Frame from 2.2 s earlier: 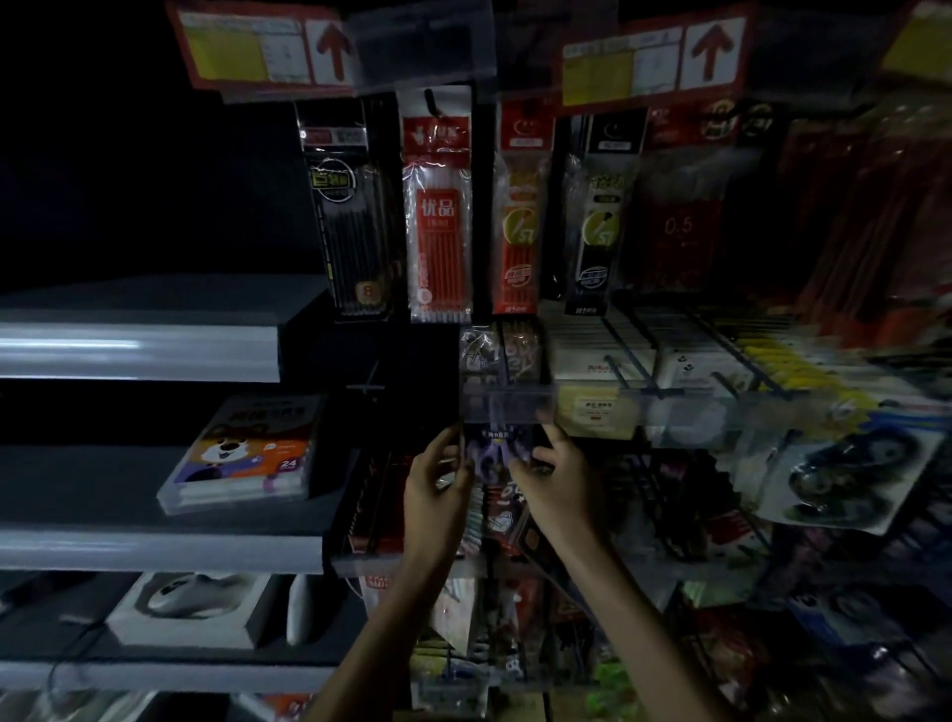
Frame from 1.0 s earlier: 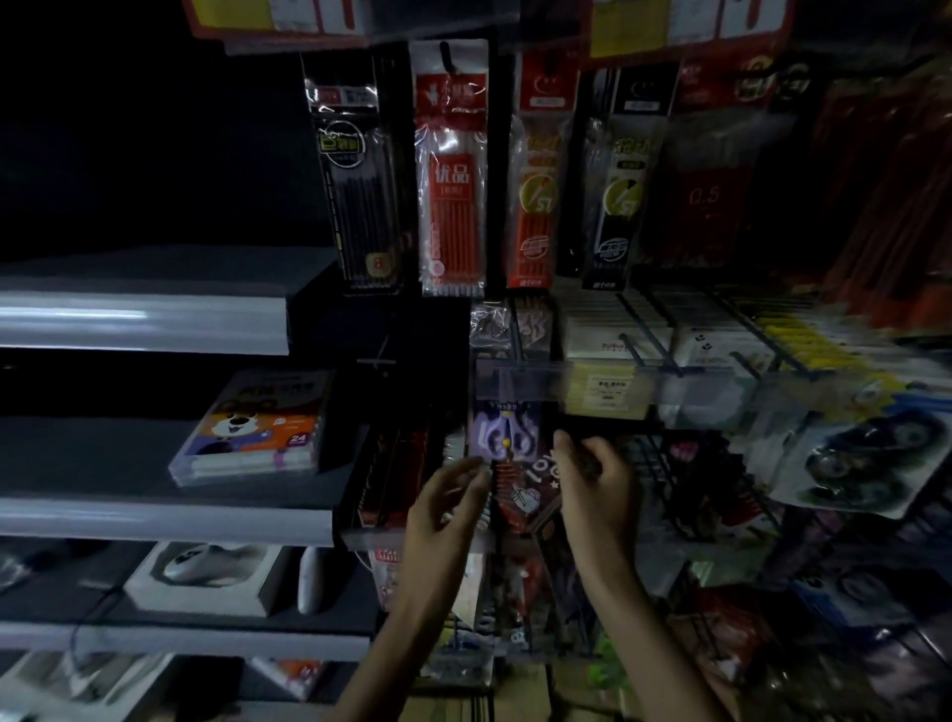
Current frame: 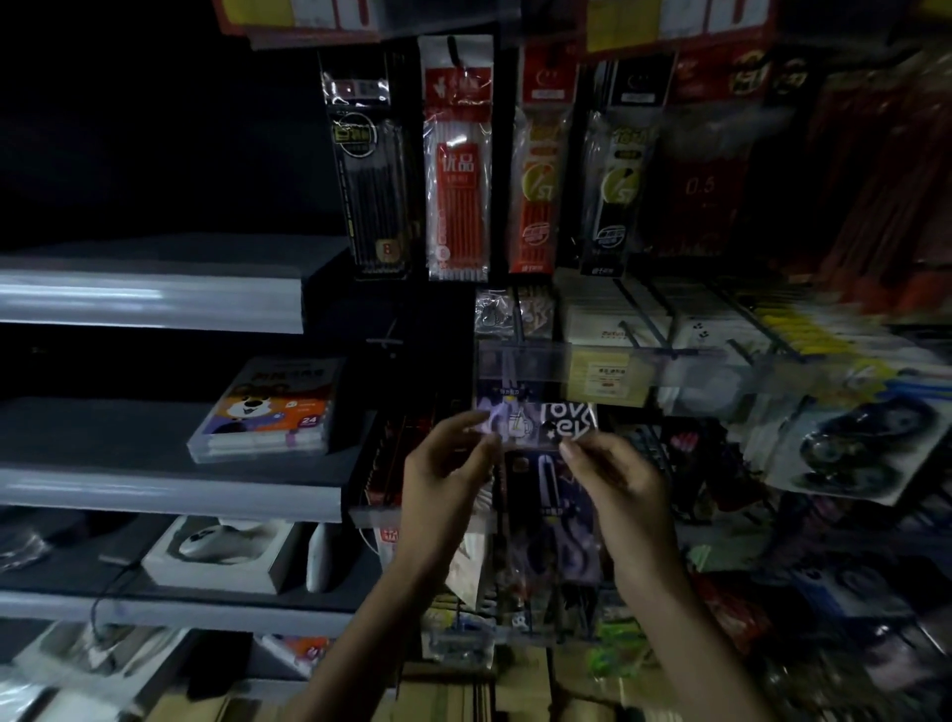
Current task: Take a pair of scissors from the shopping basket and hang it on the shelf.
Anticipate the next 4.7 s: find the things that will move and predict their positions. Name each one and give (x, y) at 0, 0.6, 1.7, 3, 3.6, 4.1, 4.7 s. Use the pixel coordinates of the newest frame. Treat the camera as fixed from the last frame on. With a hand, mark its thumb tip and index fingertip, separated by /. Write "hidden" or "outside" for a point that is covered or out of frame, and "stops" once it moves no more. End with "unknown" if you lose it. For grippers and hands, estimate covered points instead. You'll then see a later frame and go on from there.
packaged purple scissors: (553, 506) (550, 502) (524, 467) (515, 428) (511, 416) (516, 394) (509, 402)
left hand: (493, 438)/(494, 418) (479, 361)/(493, 360) (466, 365)/(483, 342) (482, 432)/(487, 422) (476, 442)/(472, 421) (480, 409)/(471, 382) (482, 426)/(466, 399)
right hand: (568, 447)/(567, 445) (568, 432)/(569, 429) (551, 391)/(551, 389) (536, 376)/(539, 383) (521, 452)/(550, 402) (521, 417)/(549, 371) (521, 445)/(552, 399)

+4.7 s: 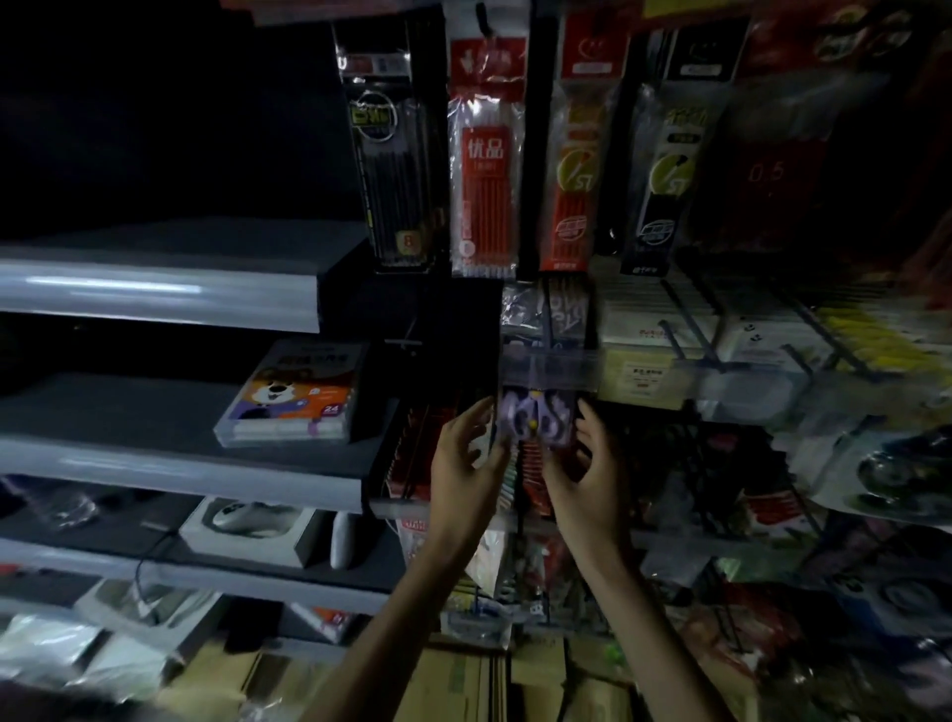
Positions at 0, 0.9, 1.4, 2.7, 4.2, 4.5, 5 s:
left hand: (505, 427)/(490, 396) outside unknown
right hand: (546, 447)/(581, 400) outside unknown

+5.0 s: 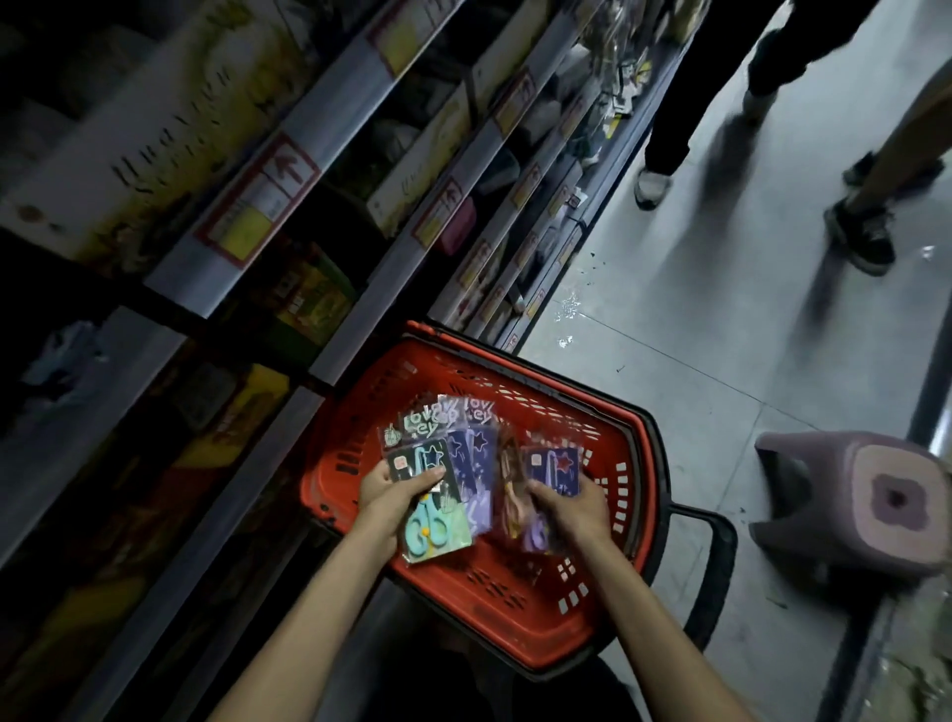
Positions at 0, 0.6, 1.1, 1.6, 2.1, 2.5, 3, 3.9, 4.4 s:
packaged mint green scissors: (427, 496) (427, 502) (588, 644) hidden hidden hidden hidden hidden hidden
packaged purple scissors: (472, 473) (474, 495) (687, 711) hidden hidden hidden hidden hidden hidden
packaged purple scissors: (547, 494) (557, 520) outside hidden hidden hidden hidden hidden hidden
left hand: (446, 480)/(426, 469) (447, 491)/(433, 469) (645, 672)/(629, 573) unknown
right hand: (527, 489)/(542, 480) (539, 507)/(556, 496) outside unknown

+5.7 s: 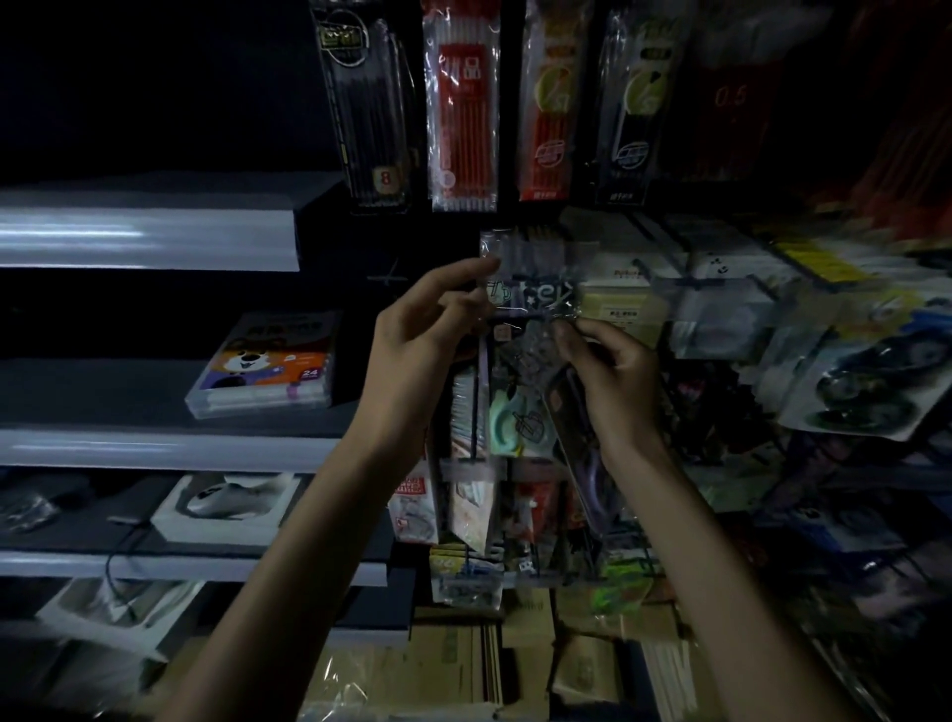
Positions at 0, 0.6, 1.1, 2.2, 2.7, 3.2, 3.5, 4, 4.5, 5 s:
packaged mint green scissors: (521, 384) (518, 364) (522, 345) (529, 332) (528, 333) (540, 323) stops
packaged purple scissors: (577, 444) (579, 438) (594, 470) (583, 456) (583, 466) (569, 474) (550, 477) (539, 461) (559, 438) (568, 447)
packaged purple scissors: (583, 450) (585, 444) (601, 475) (590, 462) (591, 471) (583, 478) (592, 473) (667, 524) (636, 505) (634, 512)
left hand: (474, 293)/(499, 265) (465, 361)/(483, 339) (477, 375)/(483, 366) (488, 368)/(482, 339) (488, 367)/(488, 336) (543, 432)/(564, 432) (507, 427)/(539, 431) (482, 402)/(503, 403) (511, 373)/(527, 373) (490, 340)/(494, 331)
right hand: (563, 325)/(560, 321) (558, 323)/(553, 330) (577, 360)/(574, 349) (547, 347)/(560, 325) (576, 350)/(573, 357) (610, 359)/(596, 406) (633, 371)/(618, 416) (629, 403)/(622, 431) (576, 380)/(571, 396) (595, 390)/(590, 393)

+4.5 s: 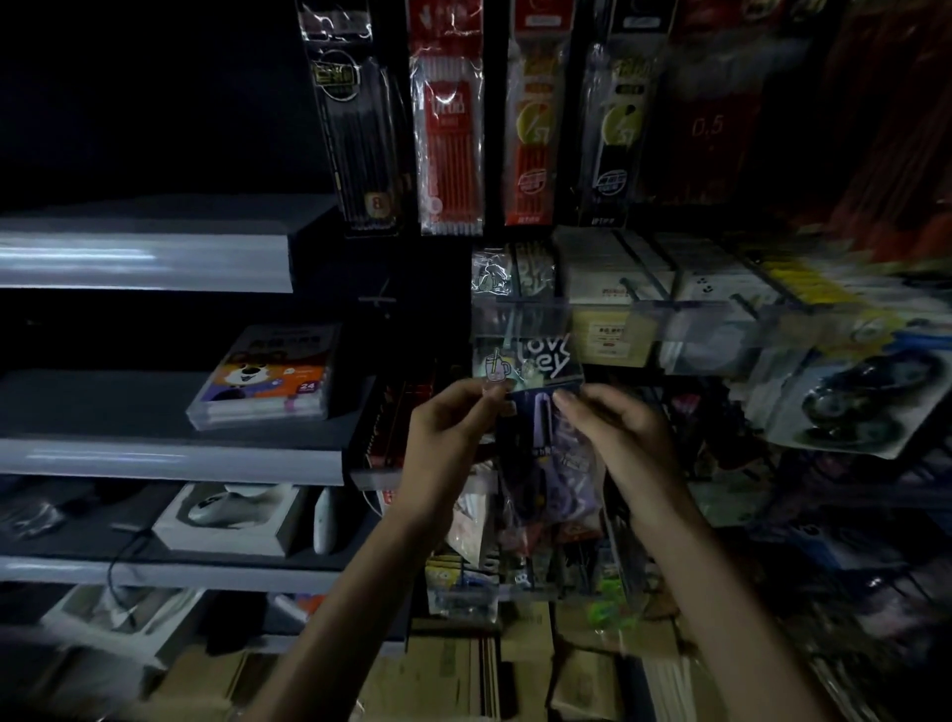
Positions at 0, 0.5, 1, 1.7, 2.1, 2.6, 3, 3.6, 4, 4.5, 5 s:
packaged purple scissors: (543, 454) (553, 462) (534, 431) (512, 398) (513, 394) (513, 381) (516, 383) (515, 356) stops
packaged purple scissors: (617, 521) (616, 527) (594, 511) (566, 473) (566, 477) (574, 468) (576, 503) (559, 474) (551, 470) (568, 488) (542, 472)
left hand: (497, 390)/(513, 390) (475, 358)/(480, 350) (463, 318)/(479, 302) (468, 321)/(485, 291) (459, 346)/(478, 325) (479, 396)/(480, 380) (471, 395)/(472, 388) (472, 378)/(470, 347) (474, 384)/(469, 349) (478, 387)/(475, 371) (512, 431)/(527, 428)
right hand: (560, 397)/(556, 413) (580, 407)/(575, 409) (561, 366)/(555, 371) (544, 324)/(543, 339) (541, 334)/(540, 342) (547, 338)/(541, 356) (543, 398)/(556, 368) (530, 374)/(558, 332) (531, 376)/(554, 337) (572, 370)/(574, 400) (581, 366)/(564, 392)

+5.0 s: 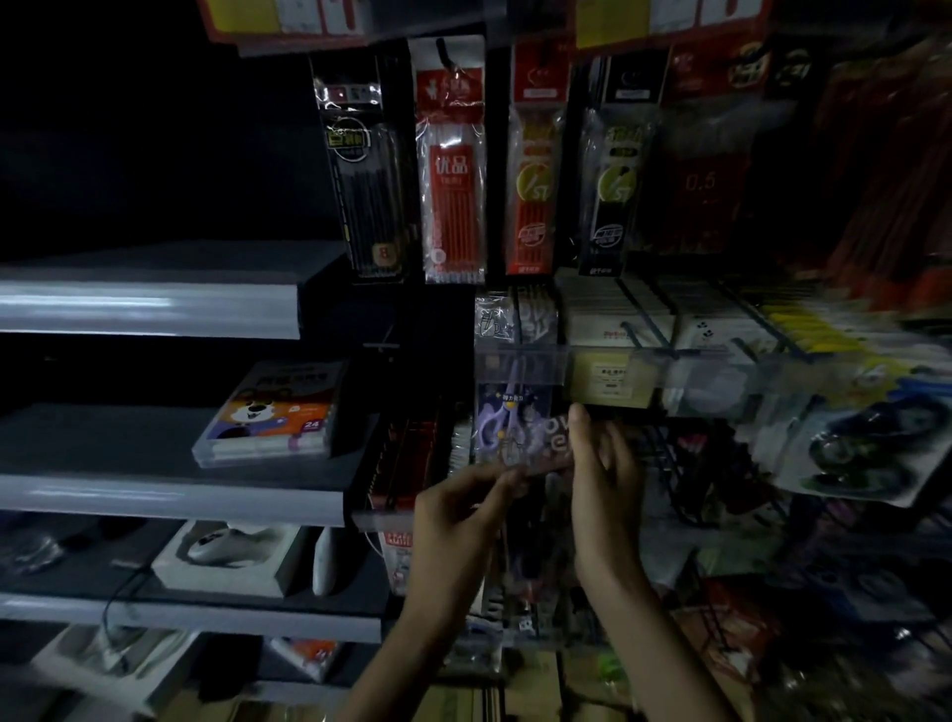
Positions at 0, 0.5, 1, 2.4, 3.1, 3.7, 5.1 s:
packaged purple scissors: (543, 521) (555, 518) (583, 525) (512, 435) (512, 413) (489, 401) hidden
left hand: (513, 477)/(527, 473) (488, 433)/(492, 415) (490, 399)/(496, 397) (480, 429)/(480, 412) (469, 415)/(473, 400) (403, 465)/(399, 450) unknown
right hand: (581, 411)/(565, 437) (566, 450)/(563, 447) (598, 456)/(594, 442) (536, 370)/(553, 374) (528, 424)/(554, 383) (468, 486)/(493, 445) unknown

